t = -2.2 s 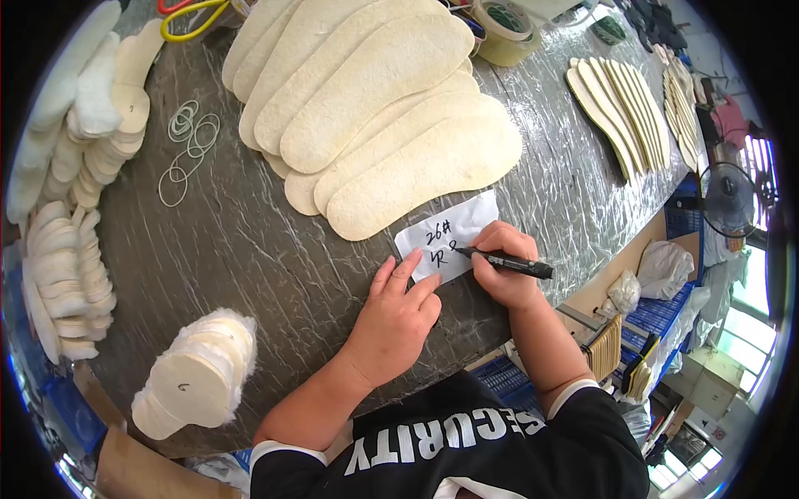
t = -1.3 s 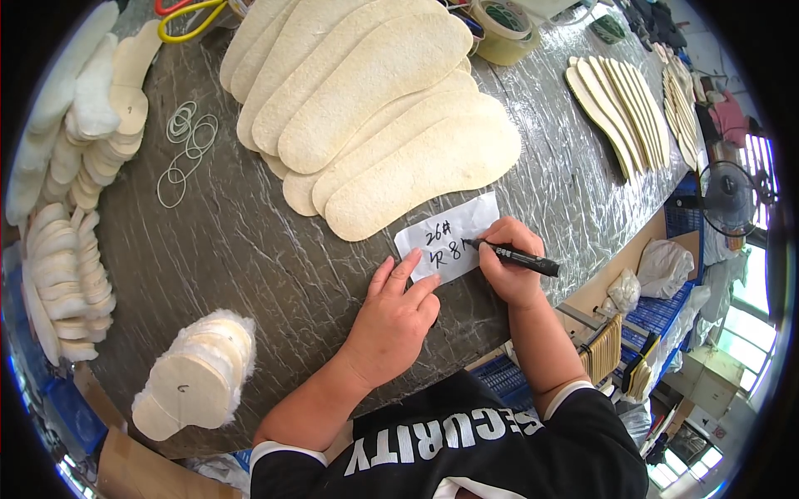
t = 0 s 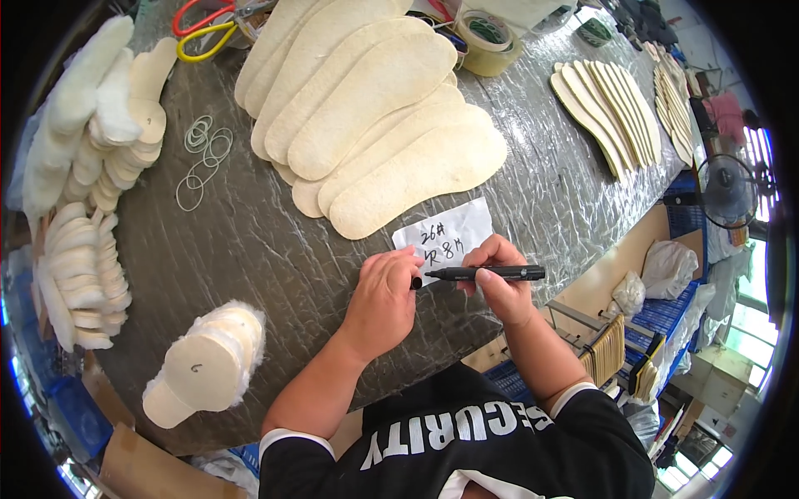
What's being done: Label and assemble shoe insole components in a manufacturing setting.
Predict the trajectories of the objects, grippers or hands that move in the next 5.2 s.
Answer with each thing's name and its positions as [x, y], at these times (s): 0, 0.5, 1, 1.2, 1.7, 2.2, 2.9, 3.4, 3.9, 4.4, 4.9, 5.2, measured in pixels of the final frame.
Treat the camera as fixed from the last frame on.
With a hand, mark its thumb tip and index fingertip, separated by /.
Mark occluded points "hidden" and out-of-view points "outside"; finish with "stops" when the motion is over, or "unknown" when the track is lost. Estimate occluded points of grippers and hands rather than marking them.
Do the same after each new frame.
black marker pen: [489, 273] [460, 297] [361, 202] [287, 17] hidden hidden hidden hidden hidden hidden hidden hidden
white handwritten paper label: [443, 240] [443, 240] [445, 237] [446, 237] [438, 231] [346, 261] [191, 278] [209, 262] [233, 298] [243, 301] [255, 330] [253, 328]
left hand: [407, 287]/[415, 276] [409, 283]/[420, 267] [383, 225]/[381, 228] [289, 53]/[278, 62] [429, 207]/[417, 204] [288, 334]/[288, 313] [159, 353]/[149, 330] [156, 338]/[156, 321] [163, 359]/[170, 350] [171, 354]/[171, 344] [198, 370]/[201, 371] [194, 384]/[197, 384]
right hand: [480, 272]/[472, 273] [429, 294]/[441, 291] [465, 243]/[475, 203] [466, 243]/[485, 207] [464, 239]/[485, 206] [441, 246]/[452, 224] [203, 349]/[210, 337] [206, 326]/[208, 311] [201, 317]/[207, 323] [214, 331]/[216, 324] [221, 357]/[233, 354] [223, 358]/[233, 357]

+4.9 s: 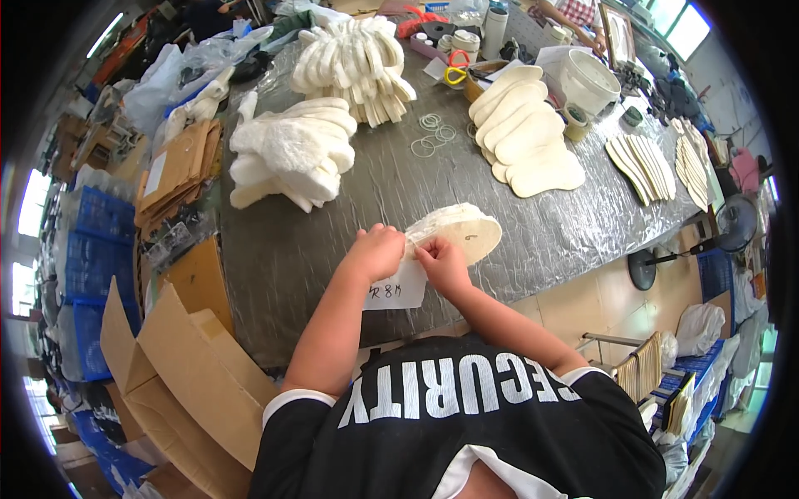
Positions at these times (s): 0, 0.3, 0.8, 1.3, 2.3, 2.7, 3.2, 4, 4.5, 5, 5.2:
white handwritten paper label: [393, 284] [392, 281] [407, 322] [441, 315] [490, 303] [490, 303] [486, 296] [546, 362] [402, 248] [398, 243] [408, 263]
banded bundle of fleece insoles: [431, 240] [433, 243] [438, 263] [445, 259] [443, 253] stops
left hand: [393, 256]/[393, 259] [398, 256]/[397, 259] [381, 260]/[382, 262] [439, 312]/[438, 302] [441, 354]/[440, 355] [465, 314]/[460, 308] [471, 284]/[471, 284] [529, 352]/[532, 351] [376, 264]/[375, 255] [386, 262]/[386, 255] [385, 274]/[385, 266]
right hand: [416, 252]/[422, 257] [421, 251]/[425, 256] [438, 280]/[443, 282] [449, 291]/[455, 284] [476, 384]/[477, 385] [474, 382]/[474, 384] [499, 381]/[502, 380] [546, 363]/[547, 362] [442, 256]/[441, 248] [437, 250]/[433, 226] [434, 268]/[439, 263]

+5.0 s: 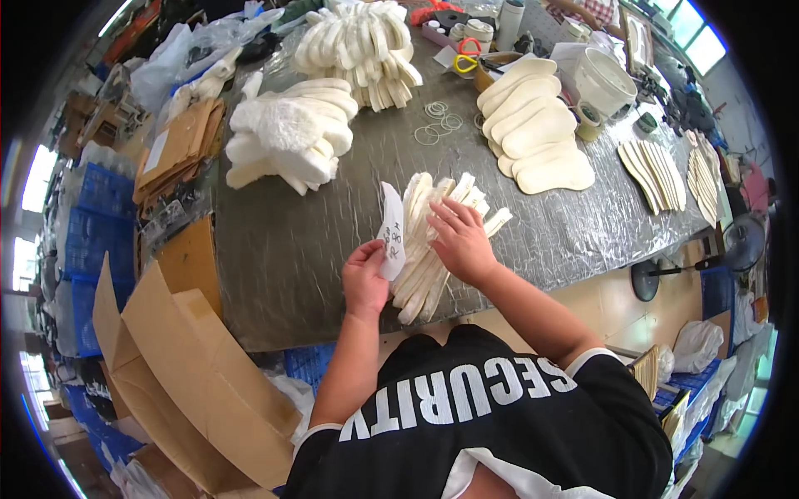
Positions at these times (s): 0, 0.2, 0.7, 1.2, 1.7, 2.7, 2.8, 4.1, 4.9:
white handwritten paper label: [392, 232] [402, 253] [414, 268] [426, 265] [425, 245] [474, 235] stops
banded bundle of fleece insoles: [437, 247] [438, 245] [434, 243] [434, 244] [455, 234] stops
open cardboard box: [187, 374] [187, 374] [187, 374] [187, 374] [187, 374] [188, 413] [186, 409] [113, 316] [136, 276]
left hand: [379, 251]/[380, 243] [377, 263]/[377, 255] [393, 273]/[396, 267] [408, 271]/[409, 263] [401, 266]/[393, 254] [224, 399]/[201, 413] [232, 414]/[213, 424] [136, 327]/[132, 328] [153, 286]/[147, 284]
right hand: [434, 242]/[430, 217] [429, 261]/[435, 256] [432, 256]/[439, 249] [437, 257]/[436, 248] [438, 216]/[441, 208] [500, 155]/[504, 140] [496, 155]/[499, 141] [292, 291]/[278, 267] [291, 313]/[276, 284]

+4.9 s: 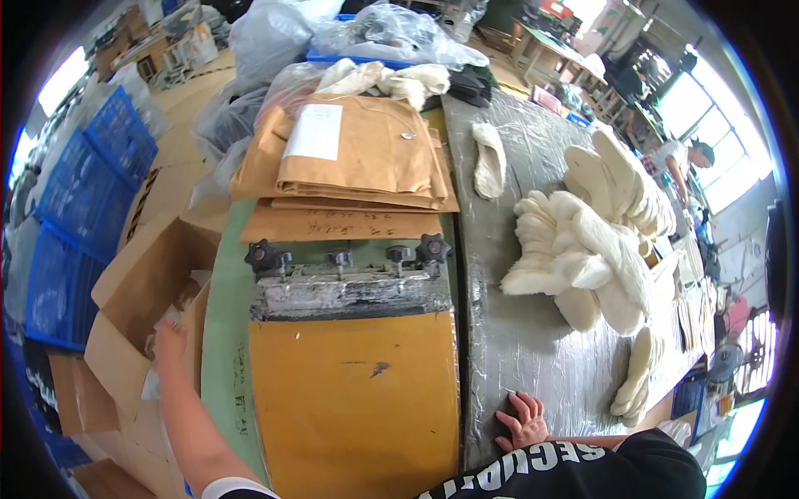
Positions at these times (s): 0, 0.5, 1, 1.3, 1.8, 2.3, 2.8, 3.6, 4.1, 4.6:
white handwritten paper label: [656, 384] [656, 384] [656, 384] [656, 384] [628, 373] [606, 350] hidden hidden hidden hidden
banded bundle of fleece insoles: [638, 377] [638, 377] [638, 377] [638, 377] [611, 361] [585, 336] [585, 336] hidden hidden hidden
left hand: [183, 332]/[170, 323] [254, 323]/[243, 310] [558, 410]/[566, 400] [594, 414]/[596, 405] [593, 395]/[602, 356] [609, 340]/[613, 312] [679, 357]/[686, 340] [706, 381]/[709, 378] [686, 378]/[685, 375] [674, 396]/[671, 392]
right hand: [496, 443]/[498, 416] [483, 438]/[484, 413] [468, 432]/[470, 407] [563, 478]/[556, 467] [589, 474]/[585, 471] outside [606, 486]/[604, 486] [617, 471]/[612, 474] [627, 468]/[619, 475] [645, 469]/[640, 473]

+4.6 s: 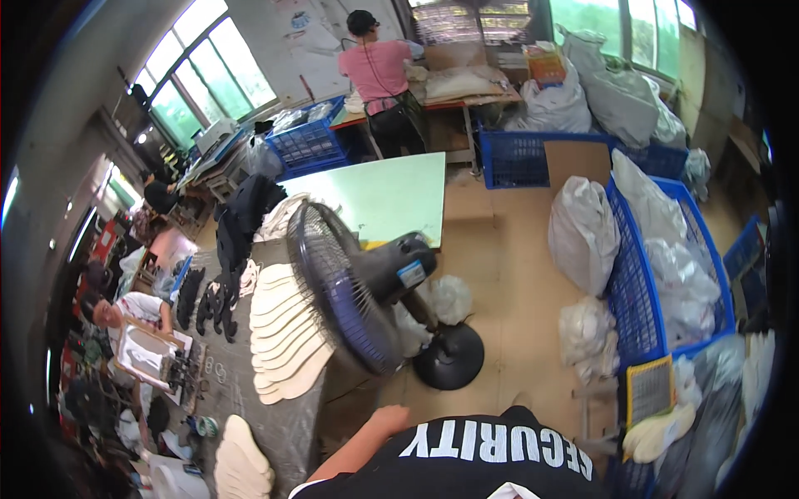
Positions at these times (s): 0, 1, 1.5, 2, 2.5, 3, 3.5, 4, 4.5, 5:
thin white fabric insole: hidden hidden hidden [293, 220] [287, 217] [351, 216] [385, 222] [400, 221] [402, 211] [397, 203]
left hand: [410, 428]/[405, 420] [486, 262]/[480, 260] [413, 202]/[397, 198] [319, 208]/[304, 221] [289, 220]/[291, 224] [369, 234]/[362, 246] [416, 236]/[411, 244] [429, 238]/[426, 249] [432, 238]/[426, 246] [422, 207]/[397, 211]
right hand: [573, 430]/[580, 425] [629, 261]/[627, 264] [598, 220]/[597, 217] [532, 171]/[536, 172] [502, 159]/[504, 161] [493, 166]/[494, 167] [439, 168]/[435, 171] [379, 196]/[374, 197] stops

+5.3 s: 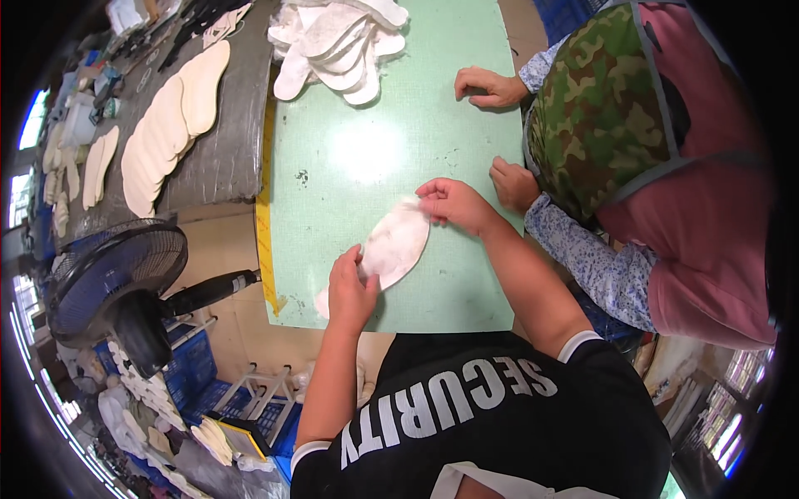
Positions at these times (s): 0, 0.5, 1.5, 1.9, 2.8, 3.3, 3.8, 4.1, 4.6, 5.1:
thin white fabric insole: [385, 253] [382, 262] [366, 281] [364, 269] [379, 260] [375, 263] [371, 271] [363, 306] [305, 374] [280, 392]
left hand: [374, 279]/[358, 251] [363, 291]/[361, 278] [327, 309]/[324, 299] [315, 291]/[311, 283] [333, 284]/[324, 275] [330, 288]/[317, 277] [36, 337]/[38, 321] [303, 322]/[285, 292] [294, 383]/[295, 378] [290, 399]/[276, 384]
right hand: [419, 203]/[417, 199] [426, 227]/[420, 219] [404, 207]/[400, 198] [410, 208]/[407, 200] [424, 222]/[425, 212] [420, 210]/[422, 216] [404, 237]/[407, 231] [366, 276]/[361, 272] [295, 351]/[288, 342] [260, 397]/[260, 393]

